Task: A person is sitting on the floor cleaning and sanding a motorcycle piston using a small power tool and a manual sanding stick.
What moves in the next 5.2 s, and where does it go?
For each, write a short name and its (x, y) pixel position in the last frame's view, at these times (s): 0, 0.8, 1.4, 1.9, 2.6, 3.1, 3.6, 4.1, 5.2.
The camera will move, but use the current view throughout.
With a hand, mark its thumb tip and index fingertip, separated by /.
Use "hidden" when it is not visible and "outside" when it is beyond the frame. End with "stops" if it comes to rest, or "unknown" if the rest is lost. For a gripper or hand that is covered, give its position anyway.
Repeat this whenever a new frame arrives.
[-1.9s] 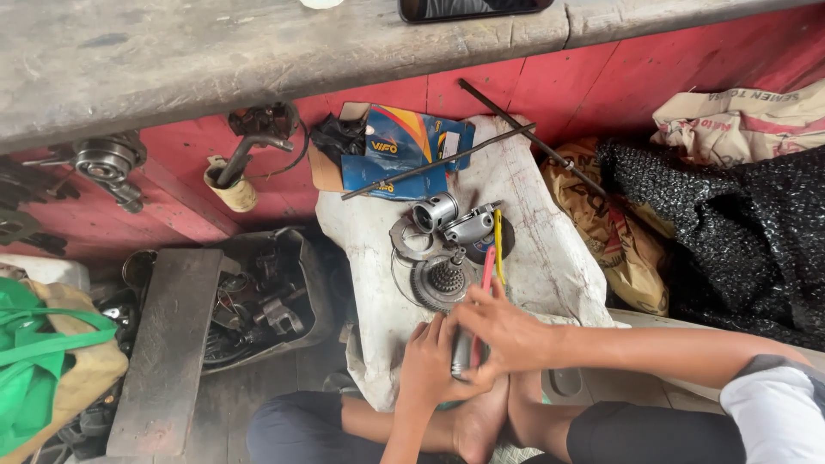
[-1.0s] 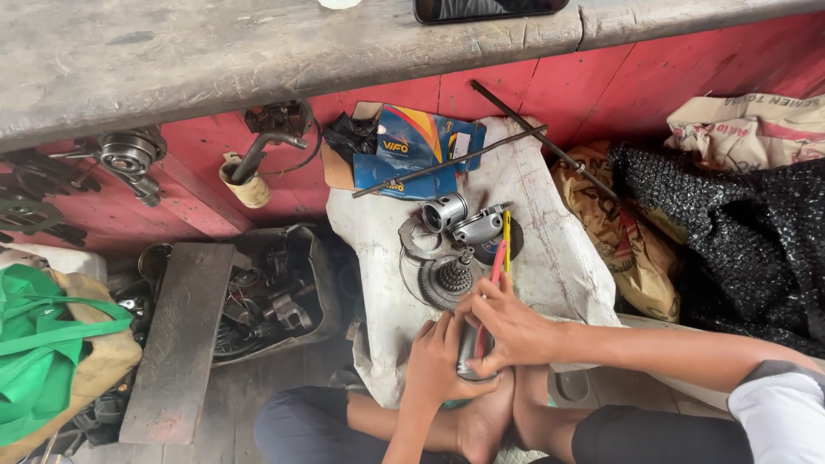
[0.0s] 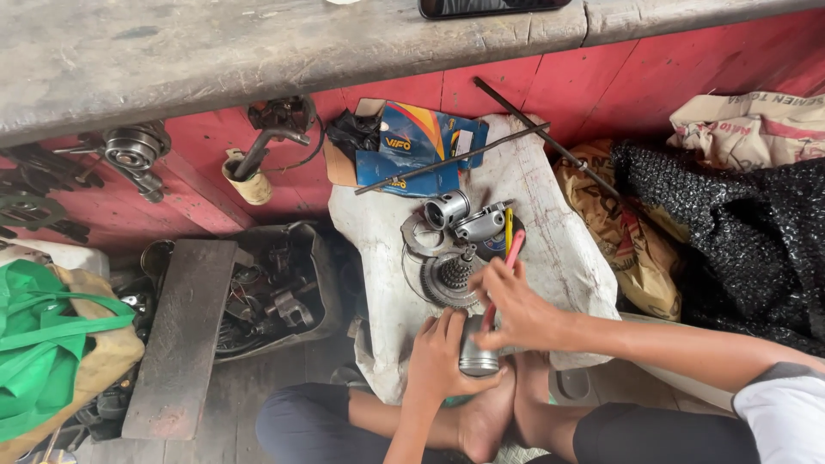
red-handled brush: (501, 284) (500, 280) (500, 276) (493, 290) (486, 315) (486, 307) (493, 288) (489, 299) (500, 282)
right hand: (480, 341)/(475, 296) (477, 342)/(469, 295) (474, 332)/(470, 289) (472, 346)/(464, 304) (478, 379)/(472, 336) (473, 367)/(469, 330) (470, 327)/(467, 296) (470, 353)/(462, 310) (478, 337)/(470, 297)

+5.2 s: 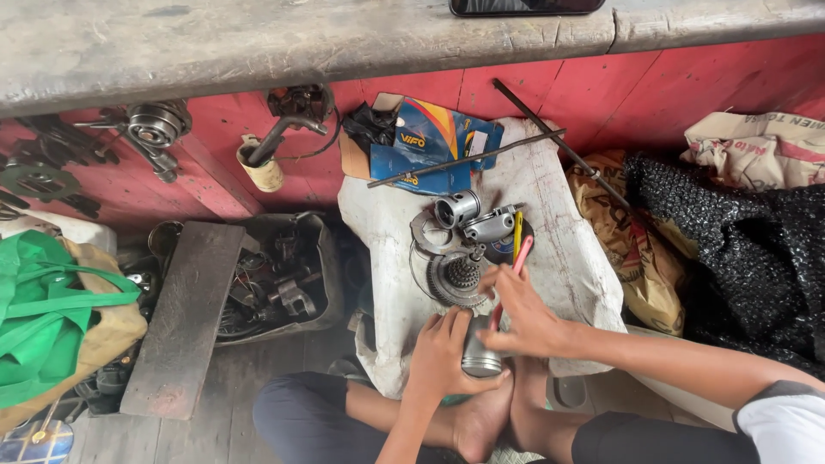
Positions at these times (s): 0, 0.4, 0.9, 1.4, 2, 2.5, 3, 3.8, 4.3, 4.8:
silver motorcycle piston: (482, 348) (483, 347) (481, 341) (483, 343) (469, 350) (471, 356) (468, 349) (464, 342) (466, 345) (468, 347)
red-handled brush: (511, 285) (504, 292) (501, 292) (505, 281) (498, 329) (511, 287) (503, 282) (490, 305) (489, 295) (490, 279)
left hand: (505, 373)/(472, 316) (502, 376)/(473, 315) (502, 366)/(471, 309) (509, 372)/(472, 309) (487, 377)/(467, 318) (492, 383)/(465, 322) (495, 376)/(464, 317) stops
right hand: (484, 339)/(480, 298) (478, 346)/(476, 303) (480, 341)/(472, 300) (472, 339)/(474, 293) (464, 388)/(470, 340) (467, 342)/(480, 299) (465, 346)/(473, 297) (459, 373)/(461, 318) (459, 359)/(464, 304) (456, 338)/(466, 288)

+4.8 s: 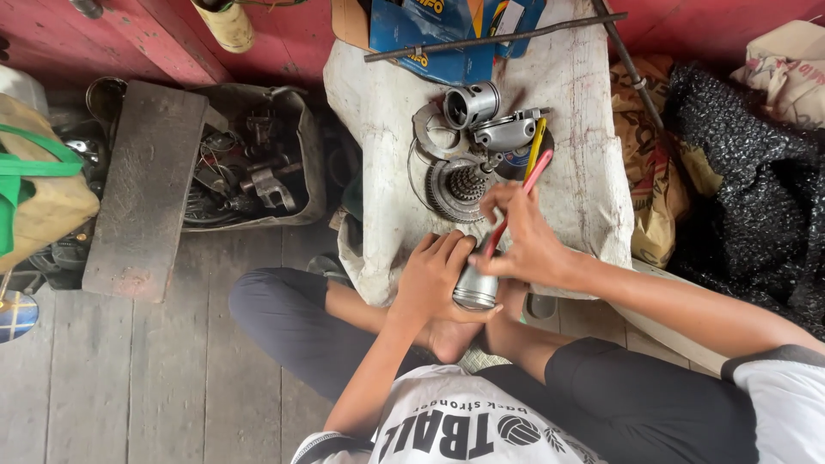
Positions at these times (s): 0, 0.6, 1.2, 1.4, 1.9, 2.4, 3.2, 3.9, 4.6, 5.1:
red-handled brush: (516, 205) (515, 230) (513, 252) (521, 225) (526, 220) (520, 217) (511, 252) (532, 197) (510, 230) (516, 216)
right hand: (465, 268)/(485, 213) (465, 289)/(485, 234) (465, 314)/(475, 260) (472, 288)/(483, 232) (473, 277)/(485, 227) (466, 272)/(478, 220) (463, 314)/(471, 257) (479, 255)/(490, 201) (468, 291)/(469, 237) (476, 276)/(480, 223)

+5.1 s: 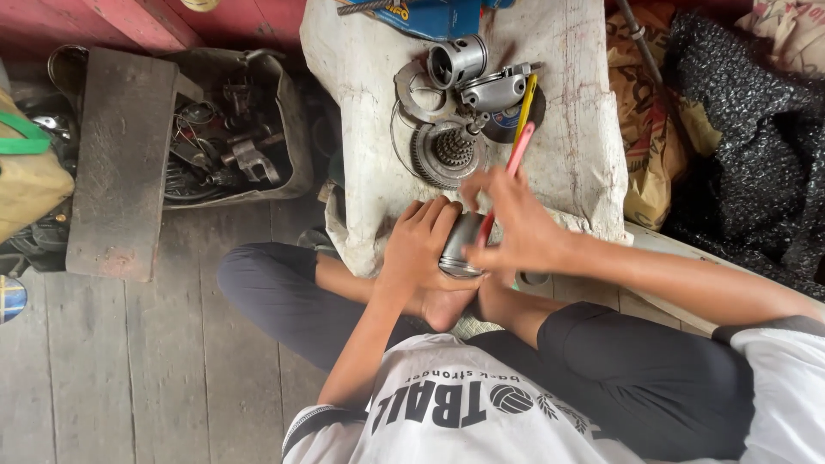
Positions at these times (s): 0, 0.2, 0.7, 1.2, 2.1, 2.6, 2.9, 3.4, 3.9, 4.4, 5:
silver motorcycle piston: (464, 246) (464, 246) (460, 245) (459, 245) (459, 228) (462, 230) (462, 227) (463, 232) stops
red-handled brush: (505, 184) (508, 187) (494, 212) (502, 209) (524, 187) (523, 184) (526, 179) (540, 188) (535, 195) (520, 214) (543, 191)
left hand: (489, 275)/(459, 210) (488, 278)/(459, 209) (479, 275)/(458, 208) (482, 278)/(461, 211) (485, 259)/(459, 188) (495, 258)/(453, 196) (496, 256)/(452, 193) (487, 267)/(458, 200) (488, 266)/(457, 204) stops
right hand: (464, 248)/(467, 193) (455, 247)/(467, 182) (449, 276)/(456, 218) (449, 274)/(471, 215) (483, 218)/(466, 217) (482, 213)/(472, 216) (483, 210)/(477, 209) (496, 206)/(488, 202) (494, 217)/(489, 225) (489, 240)/(485, 251) (496, 219)/(499, 220)

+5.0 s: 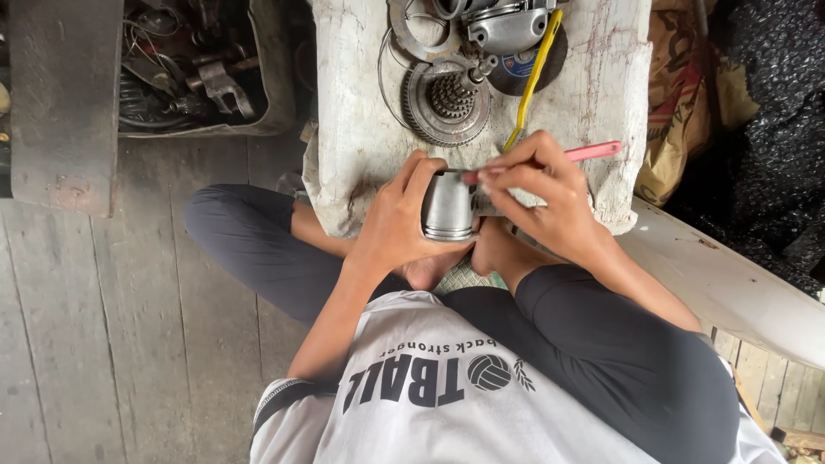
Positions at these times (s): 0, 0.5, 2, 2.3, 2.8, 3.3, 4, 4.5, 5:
red-handled brush: (543, 161) (508, 187) (496, 165) (492, 165) (532, 140) (522, 159) (527, 154) (511, 165) (546, 133)
right hand: (484, 189)/(487, 190) (461, 224)/(464, 223) (451, 213)/(450, 214) (449, 213)/(455, 215) (468, 194)/(470, 190) (462, 211)/(465, 212) (467, 206)/(472, 205) (459, 223)/(460, 221) (474, 187)/(480, 182)

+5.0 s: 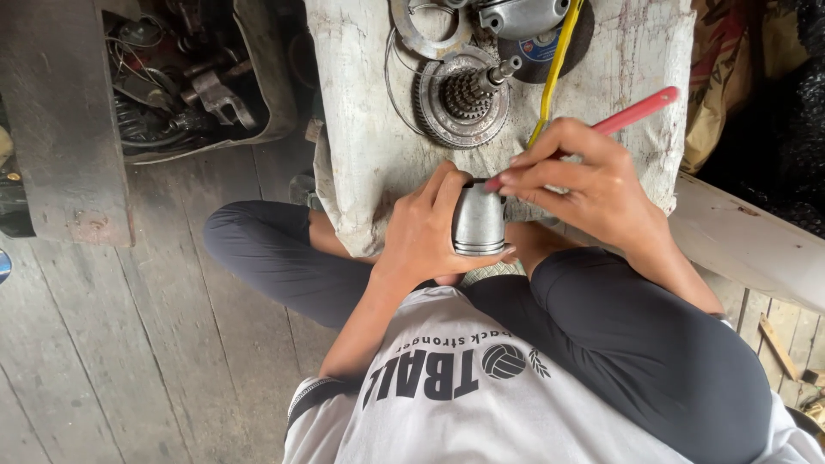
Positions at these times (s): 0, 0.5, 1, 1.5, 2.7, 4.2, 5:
red-handled brush: (581, 139) (558, 160) (535, 179) (564, 148) (579, 138) (537, 138) (560, 123)
left hand: (507, 248)/(473, 184) (510, 251)/(473, 186) (507, 247)/(471, 186) (510, 248)/(467, 187) (508, 253)/(465, 189) (504, 265)/(464, 197) (506, 273)/(472, 192)
right hand: (504, 203)/(511, 197) (496, 225)/(504, 223) (486, 246)/(489, 245) (492, 209)/(494, 207) (500, 196)/(505, 188) (474, 228)/(490, 219) (498, 227)/(514, 214)

